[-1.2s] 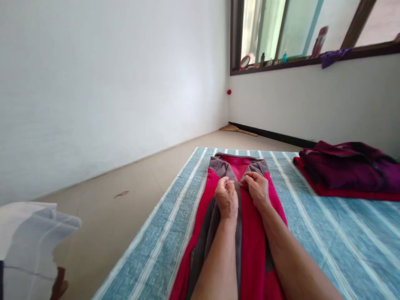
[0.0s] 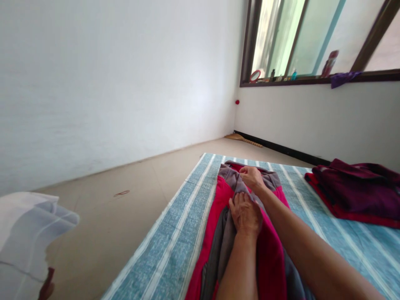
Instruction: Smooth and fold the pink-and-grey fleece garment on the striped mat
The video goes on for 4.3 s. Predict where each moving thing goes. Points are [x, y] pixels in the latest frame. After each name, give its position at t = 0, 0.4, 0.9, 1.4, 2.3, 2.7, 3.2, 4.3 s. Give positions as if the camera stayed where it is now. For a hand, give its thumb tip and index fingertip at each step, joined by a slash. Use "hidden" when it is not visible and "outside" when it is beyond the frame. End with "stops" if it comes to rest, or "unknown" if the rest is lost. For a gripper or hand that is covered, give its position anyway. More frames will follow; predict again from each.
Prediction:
pink-and-grey fleece garment: [251, 229] [250, 228] [249, 226] [252, 228] [257, 238] stops
left hand: [253, 202]/[250, 196] [250, 203]/[251, 195] [235, 196]/[236, 187] [240, 202]/[237, 197] stops
right hand: [242, 176]/[238, 175] [222, 170]/[224, 173] [221, 172]/[223, 172] [217, 182]/[219, 180] [223, 182]/[223, 179] [220, 186]/[213, 187] unknown

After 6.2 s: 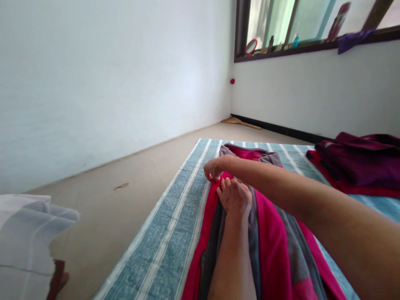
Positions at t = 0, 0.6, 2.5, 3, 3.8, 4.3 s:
pink-and-grey fleece garment: [255, 218] [252, 213] hidden [246, 210] stops
right hand: [210, 184]/[211, 180] [232, 162]/[226, 159] unknown

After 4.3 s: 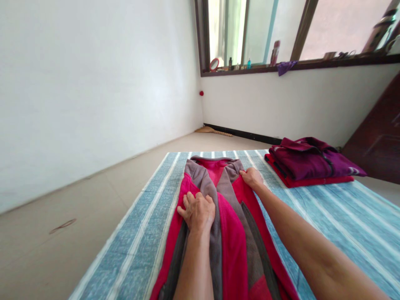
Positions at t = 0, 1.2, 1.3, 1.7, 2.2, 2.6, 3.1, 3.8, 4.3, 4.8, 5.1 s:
right hand: [240, 172]/[245, 176] [231, 172]/[231, 169] [235, 167]/[233, 166] [235, 166]/[237, 163] stops

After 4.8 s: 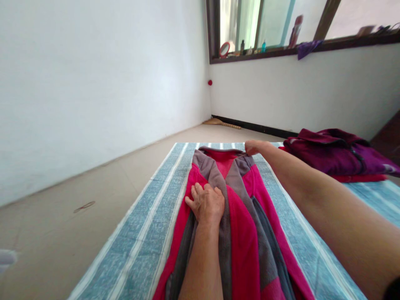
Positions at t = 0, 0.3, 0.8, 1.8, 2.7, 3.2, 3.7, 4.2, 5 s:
pink-and-grey fleece garment: [229, 218] [229, 218] [230, 216] [230, 214] [221, 215] [220, 213] [222, 208] [224, 209] [226, 207]
left hand: [213, 189]/[209, 189] [213, 190]/[208, 188] [213, 190]/[208, 189] [212, 190]/[208, 188] [202, 188]/[202, 184] [199, 185]/[202, 186] [211, 160]/[209, 158] [210, 162]/[206, 161] [210, 161]/[205, 159]
right hand: [246, 156]/[248, 154] [245, 157]/[247, 154] [240, 156]/[244, 154] [224, 166]/[226, 165] [209, 178]/[211, 178] [210, 179]/[209, 178] [210, 178]/[208, 176] [211, 179]/[208, 178] [212, 179]/[209, 180]

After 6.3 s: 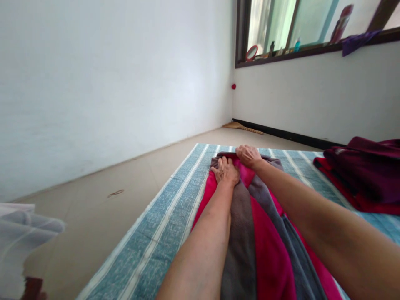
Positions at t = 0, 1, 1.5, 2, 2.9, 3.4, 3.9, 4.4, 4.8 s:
left hand: [235, 165]/[232, 161] [234, 165]/[230, 157] [234, 165]/[231, 159] [232, 162]/[228, 157] [231, 158]/[234, 153] [234, 157]/[233, 156] [237, 156]/[232, 154] [236, 158]/[232, 151] [234, 157]/[229, 151]
right hand: [237, 155]/[237, 153] [239, 158]/[242, 161] [244, 164]/[245, 162] [243, 163]/[246, 160] [246, 161]/[247, 157] [248, 161]/[250, 157] [252, 159]/[251, 156] stops

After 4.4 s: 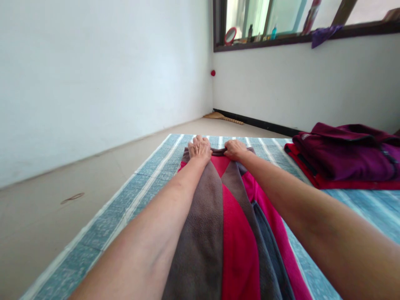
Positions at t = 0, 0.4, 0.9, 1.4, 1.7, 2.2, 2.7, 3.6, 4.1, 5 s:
pink-and-grey fleece garment: [224, 215] [224, 215] [224, 216] [222, 215] [222, 216] [221, 220] [220, 217] [220, 218] [223, 266] [224, 299]
left hand: [211, 150]/[206, 143] [209, 149]/[203, 144] [209, 151]/[200, 145] [208, 146]/[202, 148] [207, 149]/[202, 152] [211, 153]/[209, 152] [218, 158]/[217, 152] [220, 157]/[218, 155] [227, 208]/[221, 194] [239, 253]/[226, 218]
right hand: [227, 152]/[226, 150] [226, 149]/[226, 150] [226, 152]/[227, 154] [227, 153]/[227, 154] [227, 153]/[228, 154] [223, 156]/[228, 154] [224, 158]/[227, 154] [226, 160]/[229, 160] [269, 234]/[258, 224] [305, 266]/[288, 250]

